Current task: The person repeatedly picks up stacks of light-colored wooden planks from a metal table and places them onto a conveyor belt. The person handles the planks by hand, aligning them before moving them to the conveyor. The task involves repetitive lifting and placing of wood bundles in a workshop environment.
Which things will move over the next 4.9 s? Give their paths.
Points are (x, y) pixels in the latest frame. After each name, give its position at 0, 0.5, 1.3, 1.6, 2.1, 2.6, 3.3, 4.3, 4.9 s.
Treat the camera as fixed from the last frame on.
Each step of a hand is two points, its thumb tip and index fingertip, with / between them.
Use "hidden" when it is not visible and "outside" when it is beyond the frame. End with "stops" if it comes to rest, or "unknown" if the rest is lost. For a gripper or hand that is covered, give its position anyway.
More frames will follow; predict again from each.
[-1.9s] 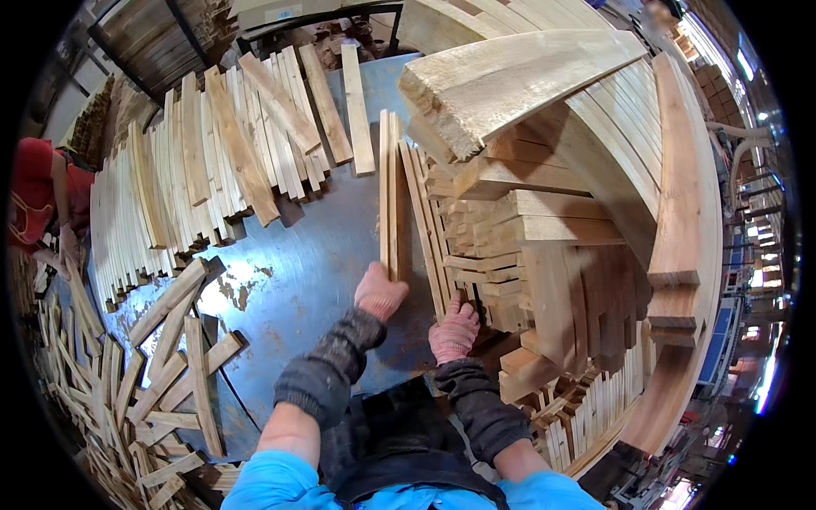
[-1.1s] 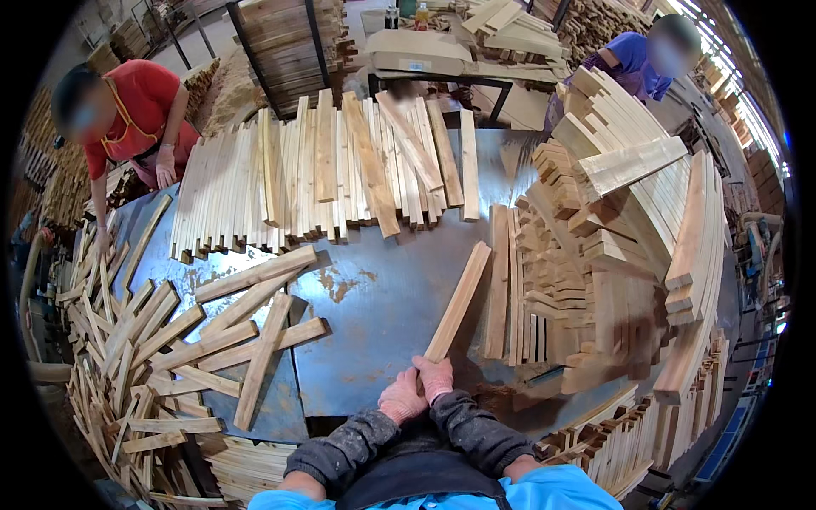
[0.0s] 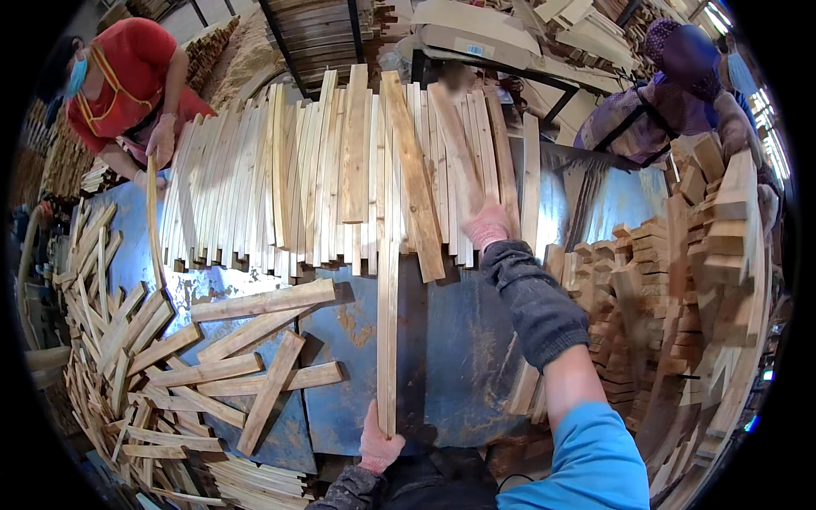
small bundle of wooden slats: (388, 325) (381, 288) (379, 290) (328, 298) (336, 296) (358, 336) (362, 325) (384, 469) (382, 503)
pale pinkish wooden slat: (456, 150) (432, 263) (394, 304) (341, 303) (347, 302) (372, 346) (374, 333) (392, 481) (392, 509)
tan wooden slat: (354, 143) (354, 143) (354, 143) (355, 137) (374, 214) (392, 337) (386, 330) (406, 469) (408, 495)
long golden-brown wooden slat: (413, 175) (413, 175) (413, 175) (413, 175) (413, 175) (413, 175) (419, 165) (407, 488) outside
left hand: (396, 433)/(372, 398) (403, 401)/(375, 358) (409, 396)/(395, 352) (382, 416)/(353, 374) (383, 394)/(360, 352) (396, 421)/(376, 382) (403, 424)/(374, 375) outside/(384, 483) outside/(389, 504)
right hand: (471, 224)/(486, 204) (426, 351)/(441, 329) (413, 314)/(415, 300) (356, 209)/(379, 187) (378, 292)/(390, 256) (406, 413)/(397, 375) (425, 254)/(449, 238) (394, 493)/(396, 477) (401, 509)/(400, 493)

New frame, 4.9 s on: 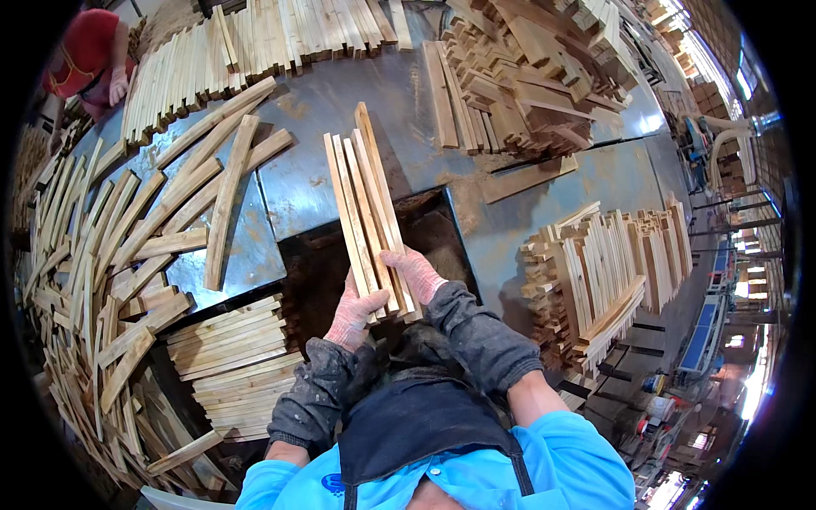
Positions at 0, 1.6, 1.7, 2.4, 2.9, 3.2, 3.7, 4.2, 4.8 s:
small bundle of wooden slats: (356, 223) (420, 291) (383, 306) (228, 393) (242, 373) (243, 366) (237, 369) hidden hidden
long golden-brown wooden slat: (385, 204) (636, 365) (636, 365) hidden hidden hidden hidden hidden hidden
loose flat wooden slat: (227, 200) (227, 200) (227, 200) (227, 200) (227, 200) (227, 200) (227, 200) (251, 190) (224, 185)
left hand: (388, 296)/(371, 260) (442, 359)/(417, 339) (443, 357)/(409, 332) (311, 387)/(275, 392) (303, 356)/(295, 358) (286, 351)/(277, 358) (273, 349)/(268, 352) (262, 191)/(241, 172) (226, 197)/(205, 190)
right hand: (385, 253)/(378, 245) (588, 332)/(588, 322) (595, 329)/(598, 318) (385, 343)/(374, 316) (394, 331)/(391, 309) (379, 327)/(377, 302) (374, 288)/(372, 271) (327, 173)/(329, 166) (232, 65)/(252, 48)

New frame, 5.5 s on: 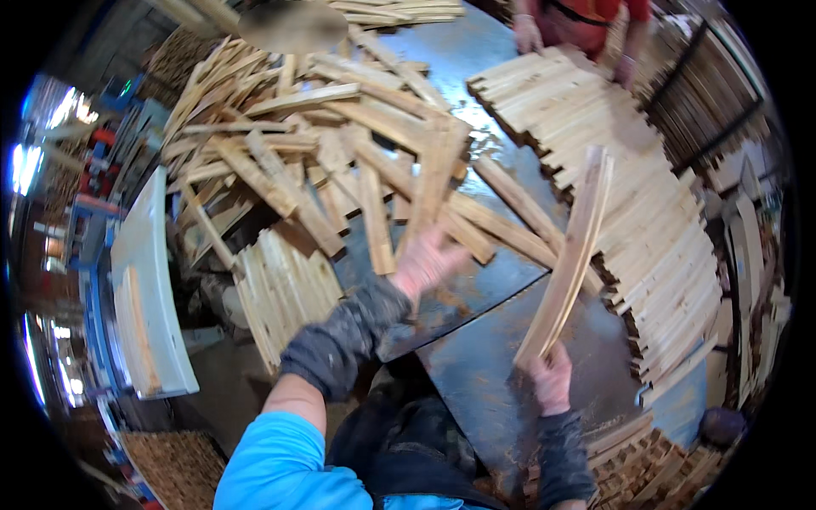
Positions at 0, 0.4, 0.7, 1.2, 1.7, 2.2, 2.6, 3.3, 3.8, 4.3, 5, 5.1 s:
loose flat wooden slat: (431, 185) (428, 222) (428, 222) (428, 222) (450, 209) (548, 232) stops
pair of yellowish wooden slats: (573, 255) (289, 301) (277, 306) (284, 304) hidden hidden hidden hidden hidden hidden hidden hidden
long pale wooden slat: (529, 214) (529, 214) (529, 214) (529, 214) (529, 214) (508, 254) (473, 258) stops
light tan wooden slat: (507, 229) (507, 229) (507, 229) (507, 229) (507, 229) (508, 254) (482, 275) stops
wide batch of knotty wooden slats: (663, 287) (663, 287) (663, 287) (663, 287) (663, 287) (663, 287) (663, 287) (667, 302) (670, 303) (670, 301) (638, 332) (617, 350)
left hand: (469, 253)/(446, 214) (328, 337)/(306, 315) (296, 328)/(290, 315) (292, 300)/(285, 296) (512, 289)/(520, 246) (539, 273)/(525, 259) (579, 306)/(573, 285) (603, 312)/(593, 276) (600, 312)/(594, 276) (601, 312)/(593, 276) (556, 350)/(551, 320) (523, 365)/(521, 332)
right hand: (533, 352)/(539, 337) (340, 403)/(351, 371) (343, 412)/(358, 389) (381, 409)/(403, 394) (555, 391)/(568, 388) (646, 392)/(655, 403) (642, 397)/(655, 399) (652, 390)/(651, 384) (656, 388)/(656, 383) (658, 380)/(656, 377) (631, 394)/(625, 403) (607, 412)/(602, 421)

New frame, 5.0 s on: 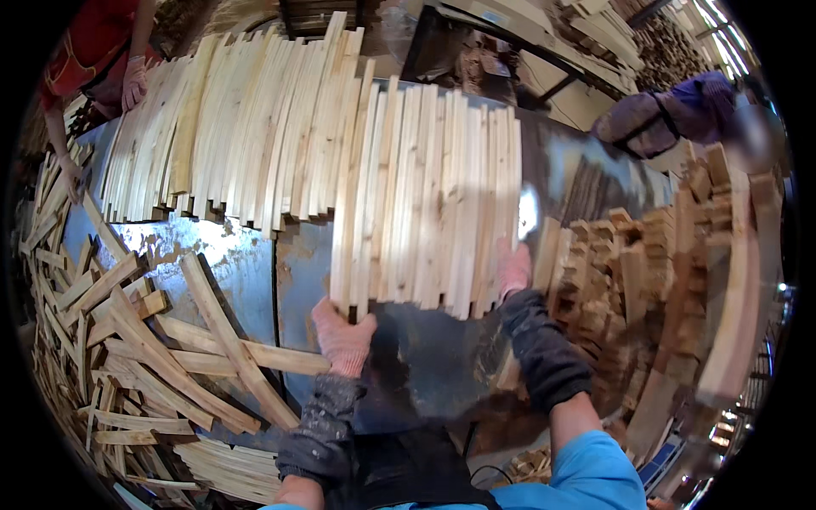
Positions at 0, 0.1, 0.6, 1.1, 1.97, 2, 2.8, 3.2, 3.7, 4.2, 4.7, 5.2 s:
wide batch of knotty wooden slats: (427, 201) (426, 242) (405, 382) (405, 399) (408, 441) (407, 443) outside outside hidden outside outside outside
left hand: (367, 316)/(332, 302) (361, 356)/(325, 338) (344, 462)/(314, 447) (341, 421)/(310, 394) (354, 471)/(352, 443) (353, 475)/(351, 447) outside outside unknown
right hand: (502, 239)/(511, 243) (499, 278)/(510, 279) (467, 409)/(479, 401) (470, 403)/(479, 388) (462, 446)/(459, 432) (463, 449)/(460, 434) outside outside unknown

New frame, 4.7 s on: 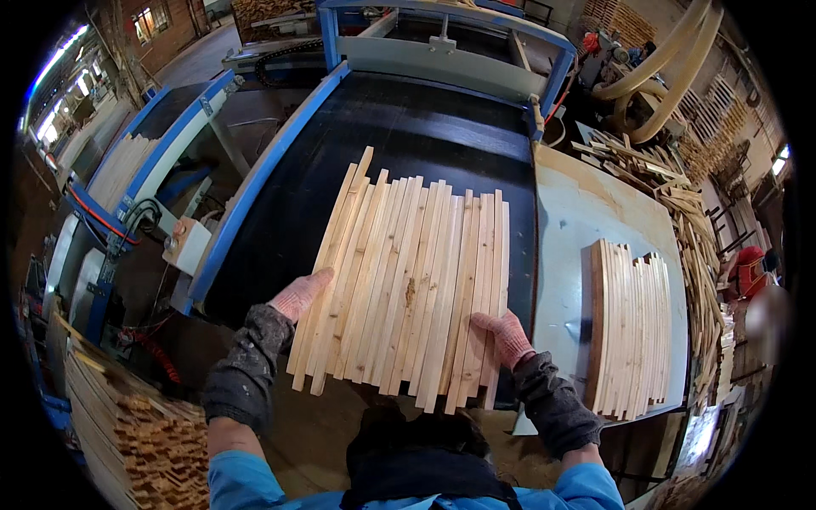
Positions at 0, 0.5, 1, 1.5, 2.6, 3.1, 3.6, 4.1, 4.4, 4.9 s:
wide batch of knotty wooden slats: (405, 287) (325, 246) (311, 234) (317, 237) (317, 237) (320, 235) (299, 238) stops
flat batch of pale wooden slats: (630, 331) (630, 331) (630, 331) (608, 338) (461, 286) (458, 282) (456, 273) stops
reddish wooden slat: hidden hidden hidden hidden (533, 288) (534, 292) (538, 295) (587, 327) (564, 329) (557, 332)
left hand: (331, 276)/(331, 294) (251, 262)/(235, 248) (340, 322)/(348, 310) (544, 380)/(547, 361) (389, 327)/(367, 286) (266, 293)/(259, 270) (190, 260)/(159, 242) (188, 253)/(169, 226) (243, 277)/(238, 252) (482, 480)/(489, 471)
right hand: (477, 316)/(479, 306) (370, 274)/(391, 262) (378, 277)/(399, 264) (661, 324)/(670, 321) (519, 294)/(532, 300) (528, 318)/(529, 311) (526, 383)/(535, 361) (590, 403)/(590, 388) (543, 408)/(564, 390) (537, 440)/(564, 423)

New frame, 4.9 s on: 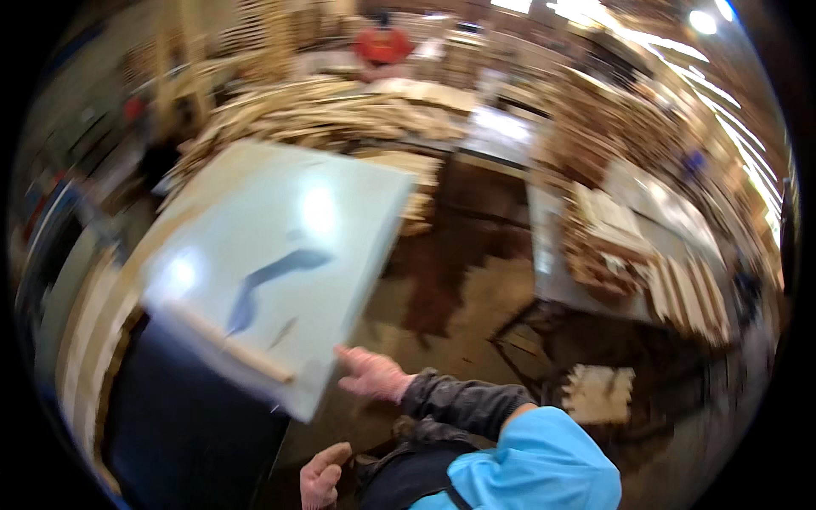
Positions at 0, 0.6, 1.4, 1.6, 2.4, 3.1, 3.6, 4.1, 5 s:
batch of dusty whitish wooden slats: hidden (594, 84) (594, 84) (594, 84) (594, 84) (592, 85) (590, 84) (589, 77) (544, 59)
left hand: (338, 465)/(346, 448) (465, 308)/(469, 306) (501, 176)/(504, 184) (520, 153)/(524, 160) (553, 61)/(553, 67) (569, 67)/(573, 73) (572, 67)/(575, 73) (563, 62)/(569, 64) (535, 59)/(513, 45)
right hand: (348, 379)/(342, 346) (489, 333)/(491, 327) (521, 228)/(520, 233) (538, 200)/(536, 207) (618, 105)/(616, 112) (607, 91)/(601, 99) (604, 97)/(608, 102) (603, 96)/(610, 101) (579, 91)/(572, 86)

